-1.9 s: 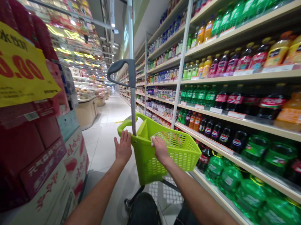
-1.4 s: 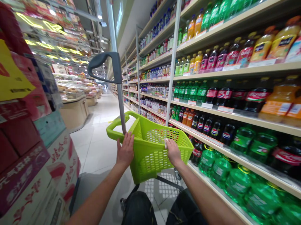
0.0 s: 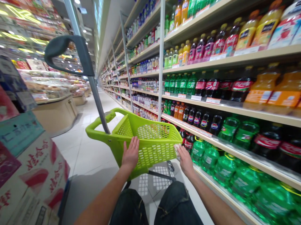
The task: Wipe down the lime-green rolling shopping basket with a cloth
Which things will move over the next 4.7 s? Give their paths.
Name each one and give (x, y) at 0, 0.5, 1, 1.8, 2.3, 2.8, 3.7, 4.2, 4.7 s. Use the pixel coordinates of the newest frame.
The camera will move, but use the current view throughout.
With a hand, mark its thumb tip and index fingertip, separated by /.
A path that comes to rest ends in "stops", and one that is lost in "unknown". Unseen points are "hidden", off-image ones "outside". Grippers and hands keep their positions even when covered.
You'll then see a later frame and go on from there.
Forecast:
lime-green rolling shopping basket: (140, 142) (139, 141) (140, 142) (138, 144) (138, 145) (137, 146) (133, 145) (137, 143) (142, 139)
small white cloth: (177, 150) (163, 140) (152, 143) (133, 139) (120, 144) (106, 148) (88, 86) (87, 82) (101, 105)
left hand: (133, 151)/(139, 140) (132, 151)/(139, 140) (128, 157)/(135, 145) (115, 160)/(121, 148) (106, 165)/(112, 149) (93, 151)/(93, 135) (89, 145)/(98, 132) (92, 144)/(100, 131) (97, 143)/(105, 130)
right hand: (182, 155)/(176, 147) (168, 152)/(162, 144) (158, 153)/(151, 145) (140, 151)/(132, 144) (126, 152)/(118, 147) (108, 152)/(102, 149) (96, 94)/(88, 90) (97, 96)/(87, 92) (108, 115)/(100, 112)

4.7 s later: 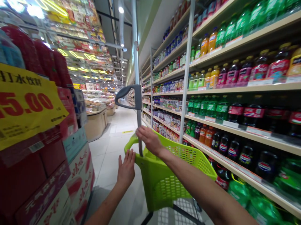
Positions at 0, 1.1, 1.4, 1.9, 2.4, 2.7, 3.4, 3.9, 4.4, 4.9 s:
lime-green rolling shopping basket: (169, 170) (169, 166) (167, 163) (166, 164) (167, 164) (168, 165) (169, 165) (167, 165) (167, 167) (170, 170)
small white cloth: (138, 132) (175, 163) (192, 168) (200, 171) (186, 168) (200, 169) (179, 165) (184, 172) (182, 171) (170, 161)
left hand: (128, 167)/(136, 153) (156, 170)/(159, 160) (164, 173)/(166, 163) (165, 175)/(167, 163) (167, 176)/(168, 164) (166, 177)/(169, 164) (170, 177)/(172, 163) (181, 174)/(185, 166) (178, 169)/(179, 169) (169, 168)/(173, 161)
right hand: (142, 142)/(136, 139) (179, 170)/(174, 164) (196, 175)/(189, 167) (205, 179)/(197, 170) (194, 178)/(186, 171) (201, 177)/(192, 168) (186, 177)/(178, 165) (186, 178)/(180, 167) (187, 180)/(183, 169) (188, 182)/(182, 171)

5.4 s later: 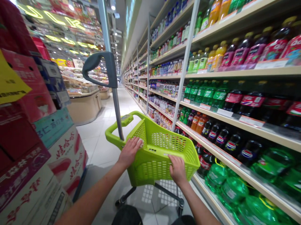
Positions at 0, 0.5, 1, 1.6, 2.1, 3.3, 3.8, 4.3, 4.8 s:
lime-green rolling shopping basket: (155, 154) (155, 153) (155, 154) (156, 154) (157, 153) (157, 149) stops

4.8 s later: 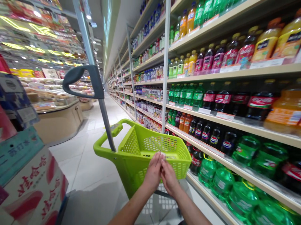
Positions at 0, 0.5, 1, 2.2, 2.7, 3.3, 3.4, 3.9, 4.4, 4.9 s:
lime-green rolling shopping basket: (146, 159) (146, 159) (145, 155) (149, 158) (148, 162) (149, 160) (148, 159) (146, 159) (140, 161) (136, 157)
small white cloth: hidden (159, 161) (177, 153) (164, 157) (113, 106) (115, 118) (117, 135) hidden hidden hidden
left hand: (161, 166)/(164, 155) (160, 158)/(158, 159) (147, 159)/(148, 153) (146, 160)/(150, 157) (117, 157)/(117, 148) (120, 156)/(119, 149) (120, 156)/(118, 150) (118, 157)/(115, 153) (109, 161)/(105, 157) (110, 159)/(106, 159)
right hand: (163, 160)/(160, 156) (157, 170)/(159, 153) (181, 161)/(176, 151) (169, 160)/(165, 152) (124, 115)/(113, 108) (120, 125)/(112, 122) (123, 142)/(115, 140) (125, 158)/(118, 155) (117, 172)/(111, 170) (120, 175)/(114, 172)

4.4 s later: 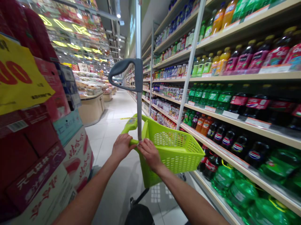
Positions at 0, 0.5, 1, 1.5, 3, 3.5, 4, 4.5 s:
lime-green rolling shopping basket: (164, 150) (160, 146) (154, 141) (153, 139) (159, 145) (161, 143) (168, 142) (172, 142)
small white cloth: hidden hidden (150, 141) (165, 147) hidden (180, 144) (186, 141) (188, 139)
left hand: (136, 145)/(133, 142) (137, 144)/(133, 143) (143, 146)/(141, 144) (156, 149)/(157, 147) (155, 141)/(153, 135) (186, 147)/(185, 141) (182, 142)/(183, 139) (186, 139)/(186, 137)
right hand: (142, 156)/(138, 153) (143, 159)/(138, 155) (157, 141)/(152, 134) (165, 149)/(161, 141) (171, 149)/(164, 140) (179, 151)/(185, 135) (194, 147)/(194, 131) (189, 144)/(188, 133)

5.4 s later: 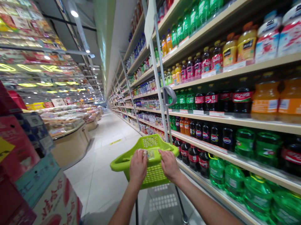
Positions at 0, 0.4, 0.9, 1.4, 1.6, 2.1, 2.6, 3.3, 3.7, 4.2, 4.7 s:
small white cloth: (145, 153) (136, 155) (141, 153) (142, 153) (137, 153) (138, 153) (140, 152) (157, 150) stops
left hand: (146, 154)/(147, 151) (136, 154)/(137, 152) (142, 155)/(143, 150) (141, 155)/(142, 152) (138, 154)/(139, 151) (139, 154)/(140, 151) (141, 154)/(142, 150) (154, 153)/(156, 150) stops
right hand: (163, 160)/(158, 149) (164, 157)/(161, 148) (162, 158)/(158, 150) (165, 155)/(162, 146) (164, 156)/(162, 145) (161, 157)/(160, 145) (159, 156)/(159, 144) (161, 156)/(161, 144) stops

